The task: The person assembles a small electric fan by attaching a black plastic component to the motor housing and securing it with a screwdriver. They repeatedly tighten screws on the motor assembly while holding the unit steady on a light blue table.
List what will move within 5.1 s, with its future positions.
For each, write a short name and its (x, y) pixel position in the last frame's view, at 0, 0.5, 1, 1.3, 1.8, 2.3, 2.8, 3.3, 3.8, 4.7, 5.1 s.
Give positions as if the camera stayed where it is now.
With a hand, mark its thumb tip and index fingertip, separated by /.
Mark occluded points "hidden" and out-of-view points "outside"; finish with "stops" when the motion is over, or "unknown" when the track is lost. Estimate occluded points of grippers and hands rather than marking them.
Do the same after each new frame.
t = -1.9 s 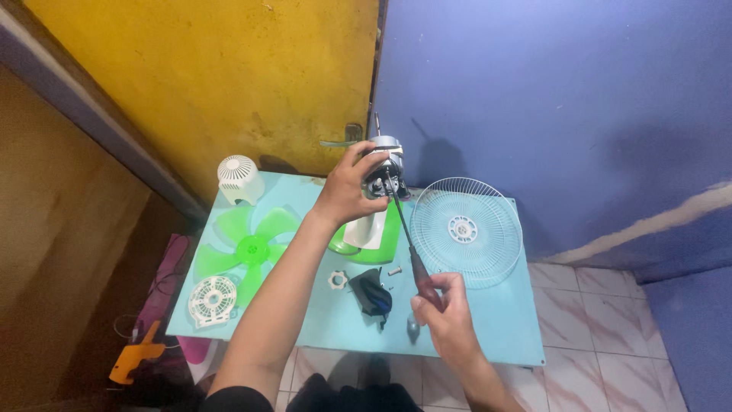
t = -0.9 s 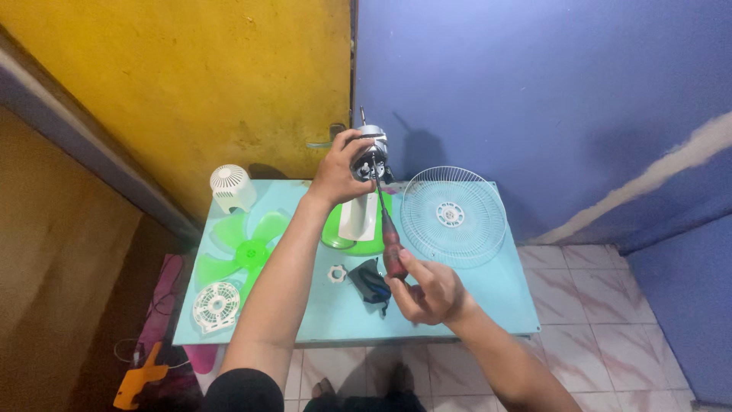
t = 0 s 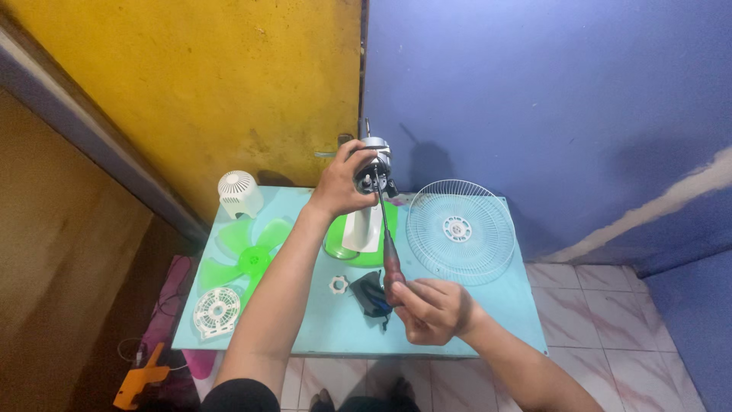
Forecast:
right hand: (405, 297)/(416, 306) (400, 302)/(419, 316) (390, 297)/(413, 314) (392, 296)/(409, 301) (392, 301)/(410, 308) (397, 299)/(405, 292) (400, 299)/(396, 286) (391, 295)/(400, 292) (394, 301)/(406, 300) (391, 301)/(394, 292) (388, 300)/(416, 319)

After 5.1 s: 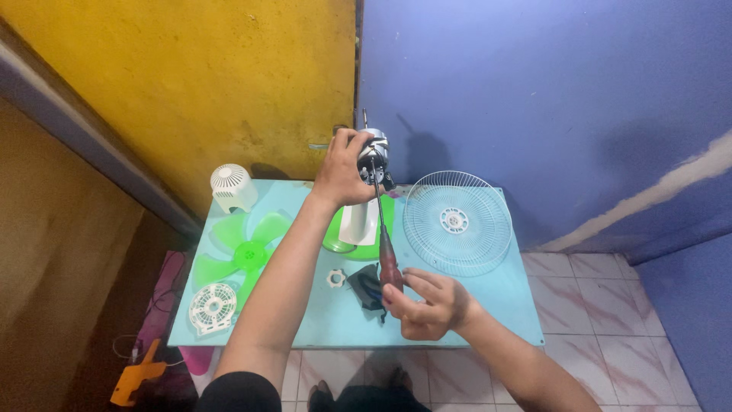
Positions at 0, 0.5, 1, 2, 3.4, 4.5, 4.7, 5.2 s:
red-handled screwdriver: (384, 232) (384, 231) (384, 231) (387, 232) (449, 280) (447, 275) (448, 275) (419, 239)
small screw: hidden hidden hidden hidden hidden (392, 285) (392, 285) (399, 257)
left hand: (384, 187)/(372, 138) (385, 187)/(372, 137) (385, 187)/(373, 137) (385, 189)/(373, 139) (379, 306)/(375, 289) (384, 282)/(380, 277) (377, 285)/(375, 276) (397, 256)/(398, 264)
right hand: (391, 296)/(420, 314) (399, 295)/(410, 304) (396, 291)/(395, 280) (409, 295)/(404, 276) (468, 297)/(475, 296) (454, 303)/(460, 289) (454, 300)/(459, 287) (407, 262)/(406, 255)

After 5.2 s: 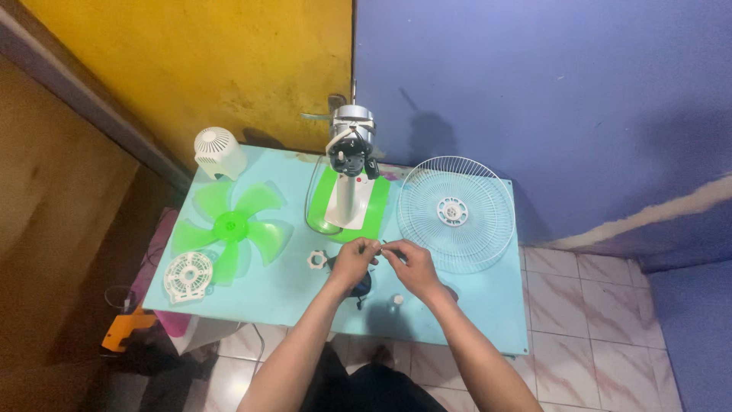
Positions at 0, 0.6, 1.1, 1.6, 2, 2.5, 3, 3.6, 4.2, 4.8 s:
small screw: (380, 245) (380, 167) (365, 177) (366, 163) (367, 160) (369, 161) (370, 162) (369, 160) (370, 160) hidden
left hand: (378, 244)/(378, 252) (340, 193)/(322, 175) (355, 197)/(341, 155) (351, 178)/(344, 156) (356, 172)/(345, 116) stops
right hand: (385, 253)/(385, 246) (388, 175)/(387, 172) (388, 169)/(386, 167) (367, 165)/(366, 160) (368, 163)/(368, 159) (371, 163)/(373, 160) (369, 162)/(373, 155) (373, 162)/(370, 160) (373, 163)/(370, 161) (393, 213)/(392, 216)

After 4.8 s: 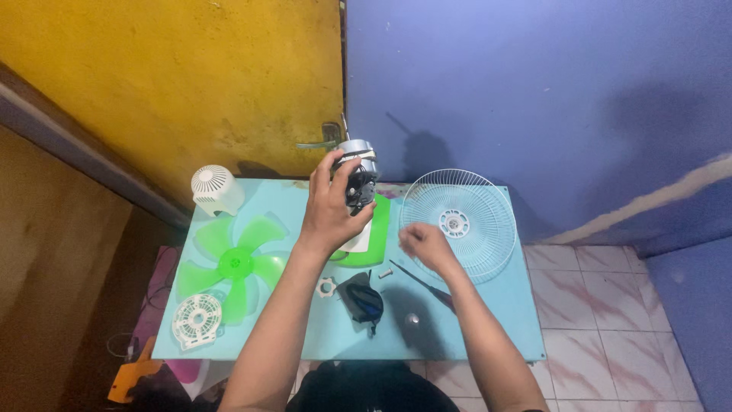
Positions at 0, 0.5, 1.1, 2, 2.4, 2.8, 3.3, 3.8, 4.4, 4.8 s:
red-handled screwdriver: (432, 290) (430, 288) (411, 256) (410, 254) (409, 252) (408, 255) (416, 248) (436, 236) (394, 268) (389, 282)
right hand: (402, 235)/(400, 239) (445, 297)/(443, 292) (419, 280)/(417, 263) (416, 278)/(412, 261) (415, 276)/(413, 261) (410, 288)/(417, 281) (434, 280)/(436, 271) (474, 266)/(479, 260) (404, 330)/(402, 339) (392, 342)/(414, 350)

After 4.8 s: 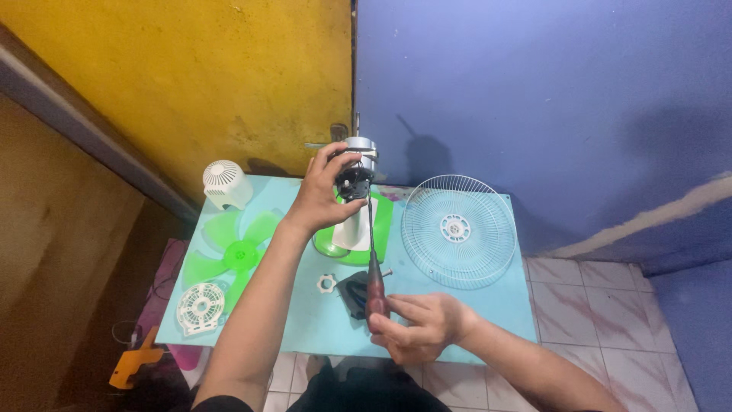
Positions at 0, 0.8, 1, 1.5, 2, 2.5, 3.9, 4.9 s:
right hand: (376, 327)/(397, 335) (368, 336)/(384, 338) (369, 337)/(380, 337) (368, 332)/(385, 339) (368, 328)/(384, 341) (370, 330)/(390, 340) stops

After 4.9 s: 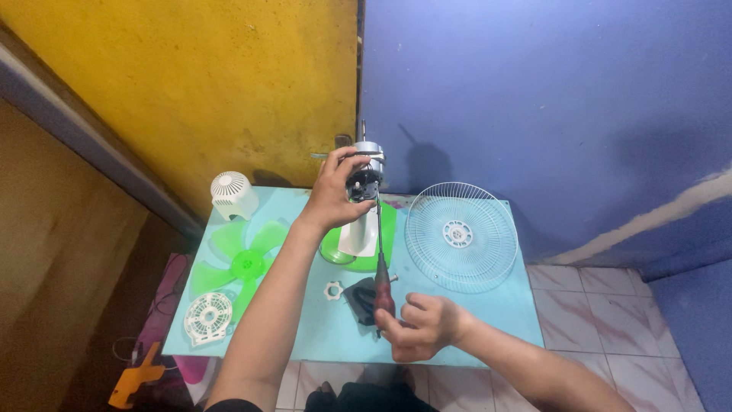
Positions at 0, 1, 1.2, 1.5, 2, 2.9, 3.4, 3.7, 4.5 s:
red-handled screwdriver: (381, 262) (385, 261) (383, 261) (385, 260) (383, 259) (385, 260) (395, 252) (447, 267) (444, 291)
left hand: (371, 204)/(368, 162) (373, 205)/(367, 161) (372, 203)/(368, 161) (372, 204)/(368, 161) (372, 203)/(367, 160) (371, 202)/(368, 161) (374, 203)/(367, 161) (359, 194)/(372, 155) (361, 198)/(359, 156)
right hand: (386, 324)/(409, 337) (389, 314)/(408, 335) (396, 324)/(414, 334) (392, 321)/(415, 332) (398, 323)/(400, 323) (389, 320)/(413, 335) (409, 307)/(410, 313) (467, 306)/(483, 302) (455, 319)/(457, 309)

